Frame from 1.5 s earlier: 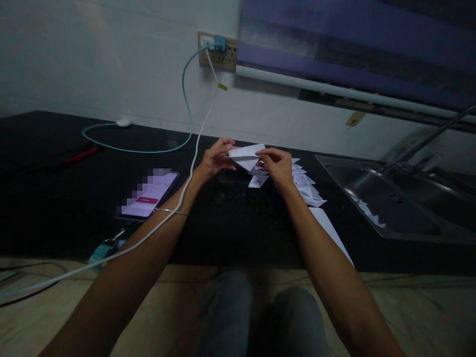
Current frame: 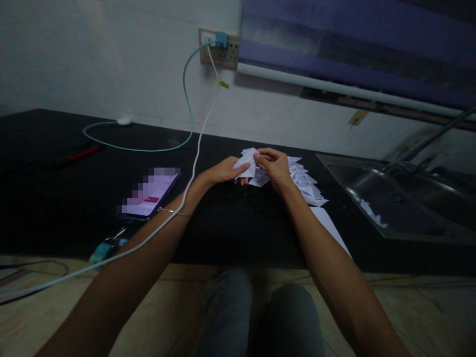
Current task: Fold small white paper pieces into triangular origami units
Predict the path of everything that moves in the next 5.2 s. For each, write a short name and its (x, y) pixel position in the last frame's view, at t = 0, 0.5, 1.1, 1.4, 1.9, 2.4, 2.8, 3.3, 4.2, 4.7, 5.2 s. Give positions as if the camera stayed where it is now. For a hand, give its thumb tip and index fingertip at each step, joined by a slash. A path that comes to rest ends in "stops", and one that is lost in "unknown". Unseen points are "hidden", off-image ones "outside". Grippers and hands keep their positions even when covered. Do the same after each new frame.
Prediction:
white folded paper piece: (248, 164) (249, 164) (254, 155) (256, 154) (252, 153) (250, 151) (248, 150) (249, 156) (245, 153) (249, 149) (237, 151)
left hand: (255, 166)/(249, 181) (256, 166)/(249, 181) (255, 164)/(248, 178) (250, 158)/(246, 165) (245, 153)/(244, 155) (244, 149)/(244, 152) (242, 149)/(242, 152) (244, 153)/(246, 157) (240, 151)/(239, 162) (244, 152)/(238, 154) (243, 152)/(233, 170)
right hand: (254, 154)/(254, 154) (253, 155)/(255, 163) (254, 154)/(255, 157) (253, 154)/(256, 158) (257, 151)/(256, 156) (258, 146)/(257, 147) (255, 147)/(253, 149) (257, 148)/(253, 155) (253, 153)/(251, 161) (255, 153)/(259, 155) (246, 154)/(249, 159)

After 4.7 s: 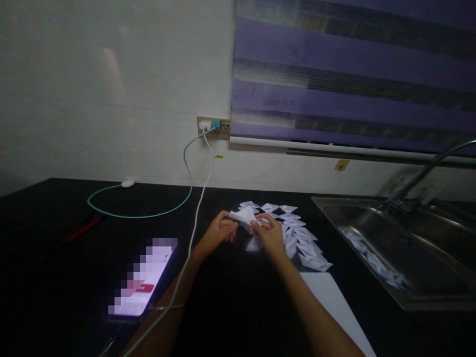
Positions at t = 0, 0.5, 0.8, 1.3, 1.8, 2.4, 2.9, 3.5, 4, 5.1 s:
white folded paper piece: (244, 216) (233, 220) (232, 222) (233, 222) (236, 222) (238, 224) (234, 224) (233, 220) (229, 216) (234, 218)
left hand: (239, 223)/(234, 219) (239, 220)/(230, 239) (225, 210)/(224, 234) (233, 216)/(228, 233) (236, 217)/(231, 237) (233, 214)/(230, 220) (233, 213)/(229, 222) (242, 225)/(237, 230) (239, 218)/(233, 228) (242, 222)/(238, 230)
right hand: (250, 221)/(255, 218) (241, 227)/(244, 226) (238, 231)/(242, 228) (239, 230)/(243, 228) (241, 232)/(243, 231) (246, 226)/(241, 225) (243, 238)/(243, 232) (241, 231)/(248, 228) (237, 235)/(240, 228) (247, 225)/(248, 227)

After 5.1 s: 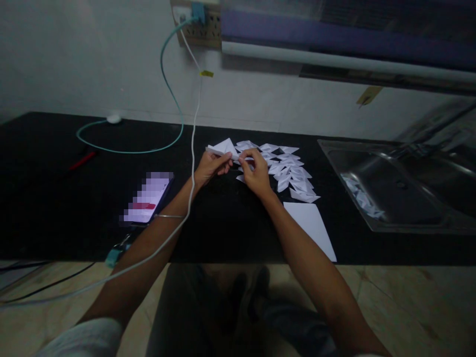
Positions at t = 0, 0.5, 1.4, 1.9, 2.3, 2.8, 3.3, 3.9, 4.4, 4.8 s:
white folded paper piece: (225, 150) (227, 149) (229, 153) (223, 149) (223, 148) (230, 151) (234, 162) (233, 162) (231, 166) (230, 166)
left hand: (234, 153)/(231, 163) (233, 153)/(229, 164) (228, 150)/(223, 160) (233, 151)/(229, 159) (231, 148)/(229, 159) (225, 153)/(222, 147) (234, 162)/(235, 163) (238, 165)/(237, 152) (236, 159)/(236, 155) (238, 166)/(236, 157)

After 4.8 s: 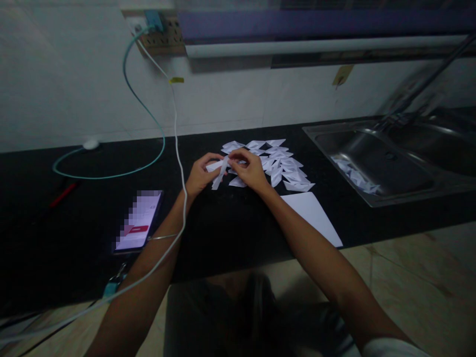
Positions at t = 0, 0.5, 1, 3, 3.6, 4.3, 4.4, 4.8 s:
left hand: (227, 169)/(224, 160) (227, 169)/(226, 161) (224, 169)/(223, 164) (219, 158)/(231, 162) (219, 161)/(219, 161) stops
right hand: (229, 161)/(227, 157) (228, 161)/(227, 159) (226, 164)/(225, 163) (222, 163)/(223, 162) (225, 165)/(224, 167) (221, 166)/(220, 170) (221, 166)/(219, 169) (219, 170)/(215, 168)

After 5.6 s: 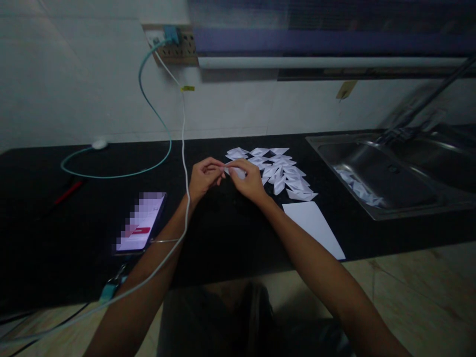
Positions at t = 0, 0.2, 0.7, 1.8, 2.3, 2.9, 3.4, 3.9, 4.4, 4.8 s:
white folded paper piece: (235, 172) (234, 171) (237, 173) (217, 159) (215, 160) (214, 162) (213, 162) (223, 158) (215, 153) (216, 153)
left hand: (227, 169)/(223, 168) (222, 162)/(223, 169) (229, 169)/(224, 184) (213, 158)/(212, 165) (223, 166)/(217, 174) (222, 170)/(219, 174) (224, 168)/(222, 171) (228, 173)/(226, 173) (225, 166)/(218, 170) (227, 166)/(220, 170)
right hand: (229, 169)/(224, 168) (229, 168)/(226, 167) (229, 171)/(227, 171) (236, 159)/(230, 161) (227, 171)/(227, 164) (225, 177)/(225, 172) (224, 176)/(226, 170) (229, 171)/(234, 170) (229, 168)/(228, 168) (229, 168)/(226, 170)

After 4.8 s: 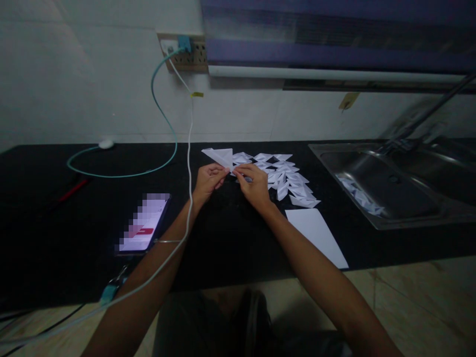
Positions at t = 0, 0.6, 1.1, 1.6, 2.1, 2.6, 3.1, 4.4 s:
white folded paper piece: (222, 158) (230, 158) (226, 161) (226, 164) (223, 166) (226, 170) (226, 174) (222, 175)
left hand: (232, 171)/(225, 174) (231, 170)/(230, 169) (225, 166)/(224, 159) (226, 168)/(224, 158) (228, 168)/(221, 163) (232, 174)/(225, 167) (220, 160)/(235, 178) (224, 163)/(225, 173)
right hand: (234, 173)/(231, 174) (232, 174)/(232, 178) (233, 176)/(233, 181) (231, 179)/(232, 186) (224, 180)/(233, 184) (232, 178)/(229, 172) (238, 176)/(228, 170) (230, 177)/(227, 170)

